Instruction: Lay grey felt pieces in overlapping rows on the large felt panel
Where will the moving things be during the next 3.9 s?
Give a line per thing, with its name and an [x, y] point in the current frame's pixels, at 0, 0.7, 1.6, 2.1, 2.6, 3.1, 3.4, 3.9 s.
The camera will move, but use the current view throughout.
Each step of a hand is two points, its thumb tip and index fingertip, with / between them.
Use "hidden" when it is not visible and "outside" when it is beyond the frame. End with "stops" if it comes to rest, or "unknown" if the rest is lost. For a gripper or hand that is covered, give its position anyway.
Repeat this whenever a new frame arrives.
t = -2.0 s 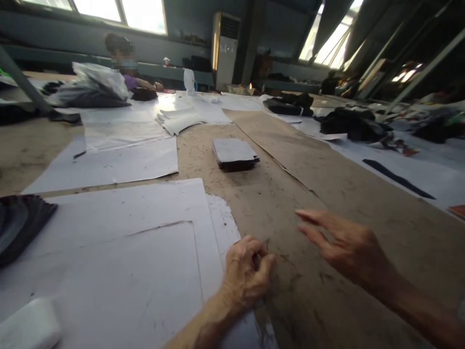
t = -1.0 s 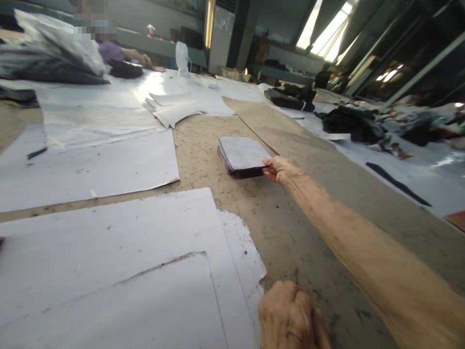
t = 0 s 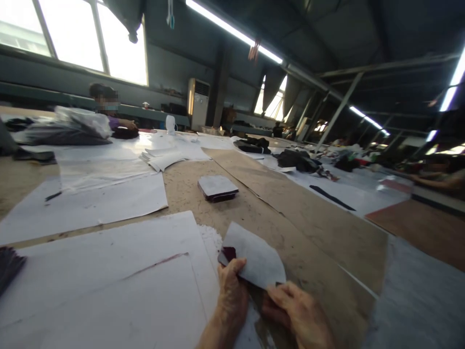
bunch of grey notched felt pieces: [254, 257] [305, 304] [251, 257] [246, 260] [238, 257] [234, 239] stops
left hand: [244, 258]/[239, 255] [275, 298]/[280, 275] [233, 250]/[236, 250] [230, 248]/[233, 249] [228, 247]/[229, 248] [228, 245]/[230, 245] [228, 246]/[232, 246] [229, 245]/[235, 245]
right hand: [269, 284]/[274, 302] [323, 284]/[325, 273] [265, 242]/[266, 242] [263, 239]/[268, 236] [210, 200]/[211, 187] [211, 187]/[214, 185] [214, 184]/[216, 183] [220, 178]/[221, 177]

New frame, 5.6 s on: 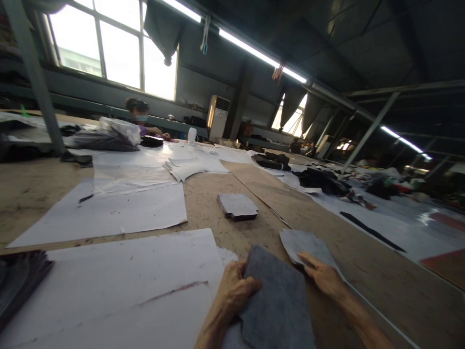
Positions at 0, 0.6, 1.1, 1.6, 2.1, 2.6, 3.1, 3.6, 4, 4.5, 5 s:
bunch of grey notched felt pieces: [276, 301] [264, 289] [267, 287] [267, 290] [268, 285] [271, 292] [278, 299] [278, 299] [277, 297] [275, 308] [271, 310]
left hand: [258, 284]/[261, 283] [250, 270]/[250, 268] [252, 266]/[251, 262] [252, 272]/[253, 268] [252, 263]/[253, 264] [252, 255]/[254, 256] [258, 270]/[259, 259] [257, 272]/[259, 263] [251, 281]/[259, 260] [252, 275]/[256, 259] [250, 280]/[253, 271]

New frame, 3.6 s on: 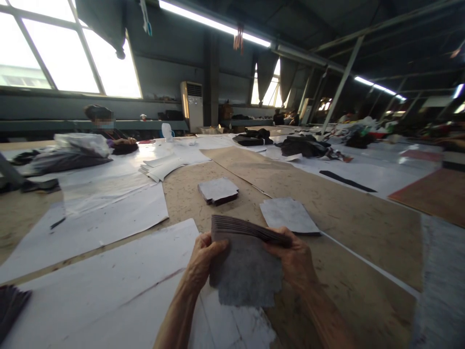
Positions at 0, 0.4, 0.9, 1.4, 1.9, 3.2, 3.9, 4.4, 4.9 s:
bunch of grey notched felt pieces: [247, 262] [248, 261] [247, 270] [244, 273] [242, 270] [244, 266] [245, 270] [245, 268] outside
left hand: [226, 245]/[230, 236] [223, 253]/[230, 234] [224, 249]/[228, 234] [224, 253]/[227, 244] [222, 254]/[226, 243] [229, 241]/[230, 230] [226, 238]/[224, 226] [231, 245]/[224, 233] [180, 324]/[177, 304]
right hand: [264, 242]/[268, 235] [266, 242]/[266, 230] [262, 245]/[264, 234] [261, 244]/[260, 235] [262, 245]/[259, 234] [255, 242]/[257, 237] [256, 242]/[255, 237] [255, 245]/[251, 232] [218, 315]/[215, 302]

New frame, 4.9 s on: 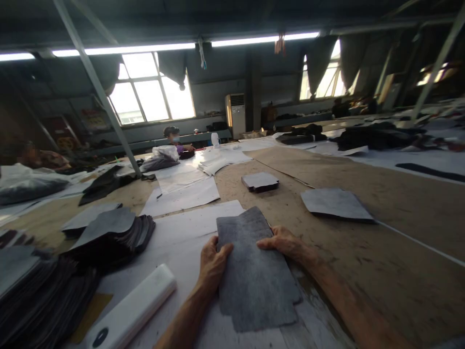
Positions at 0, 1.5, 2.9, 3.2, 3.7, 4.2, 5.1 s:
bunch of grey notched felt pieces: [254, 269] [258, 310] [255, 301] [254, 306] [256, 311] stops
left hand: [234, 245]/[231, 239] [232, 253]/[228, 247] [230, 243]/[233, 241] [228, 240]/[233, 238] [220, 243]/[219, 233] [227, 272]/[228, 266] [227, 271]/[224, 271]
right hand: [258, 245]/[256, 242] [267, 250]/[266, 245] [260, 240]/[261, 238] [260, 243]/[263, 240] [266, 260]/[263, 249] [267, 276]/[266, 264] [271, 271]/[273, 275]

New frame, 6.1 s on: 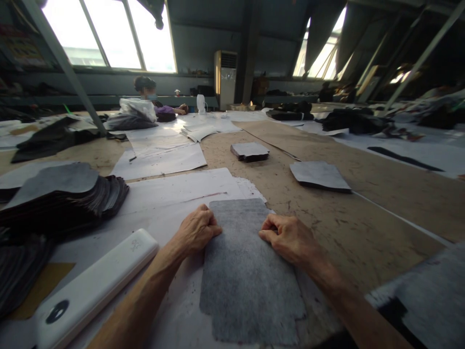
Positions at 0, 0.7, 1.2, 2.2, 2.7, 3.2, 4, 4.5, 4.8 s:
left hand: [217, 228]/[213, 231] [216, 234]/[215, 223] [214, 233]/[201, 235] [212, 236]/[205, 240] [213, 235]/[204, 241] [212, 236]/[217, 222] [212, 236]/[208, 231] [214, 229]/[204, 236] [212, 232]/[204, 236]
right hand: [265, 231]/[265, 233] [265, 235]/[270, 226] [268, 233]/[277, 240] [274, 237]/[284, 245] [277, 238]/[285, 245] [274, 236]/[270, 224] [274, 236]/[275, 228] [273, 233]/[279, 235] [272, 234]/[278, 235]

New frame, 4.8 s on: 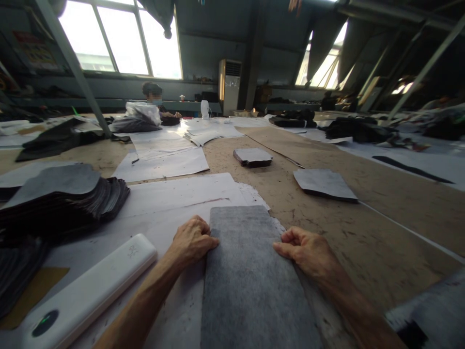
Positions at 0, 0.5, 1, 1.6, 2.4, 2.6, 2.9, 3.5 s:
bunch of grey notched felt pieces: [250, 277] [250, 279] [250, 278] [251, 277] [251, 276] [251, 276] [251, 274] [246, 261]
left hand: [213, 240]/[204, 244] [214, 240]/[208, 241] [213, 240]/[217, 222] [214, 240]/[207, 244] [215, 244]/[205, 244] [214, 244]/[205, 244] [213, 243]/[211, 233] [213, 243]/[223, 223]
right hand: [276, 244]/[282, 245] [276, 244]/[278, 234] [275, 243]/[272, 236] [275, 240]/[278, 235] [275, 240]/[281, 244] [276, 240]/[281, 245] [275, 240]/[278, 231] [277, 244]/[269, 233]

